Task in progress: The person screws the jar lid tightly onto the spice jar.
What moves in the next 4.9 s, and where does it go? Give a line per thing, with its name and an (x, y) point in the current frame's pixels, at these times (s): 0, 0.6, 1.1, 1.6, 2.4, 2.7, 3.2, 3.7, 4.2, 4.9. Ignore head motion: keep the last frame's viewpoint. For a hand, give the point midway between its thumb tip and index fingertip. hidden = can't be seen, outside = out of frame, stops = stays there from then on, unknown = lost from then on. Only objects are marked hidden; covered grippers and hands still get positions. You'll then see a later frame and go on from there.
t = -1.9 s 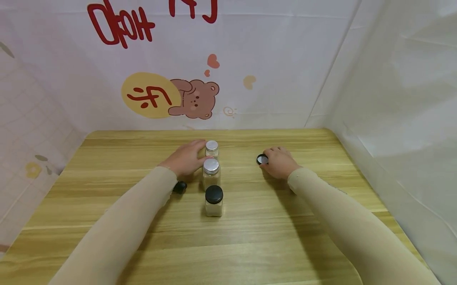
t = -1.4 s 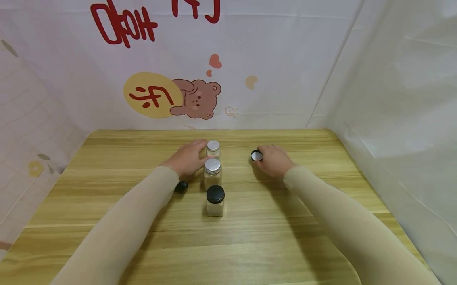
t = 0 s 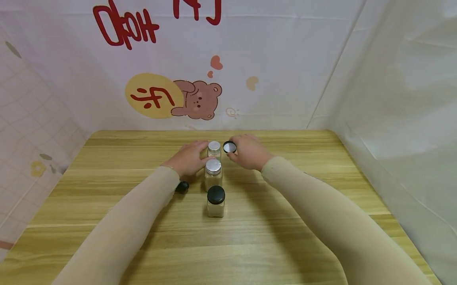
black jar lid: (230, 147) (228, 146) (227, 144) (224, 142) (214, 143) stops
right hand: (230, 151) (226, 150) (224, 148) (219, 146) (212, 148) stops

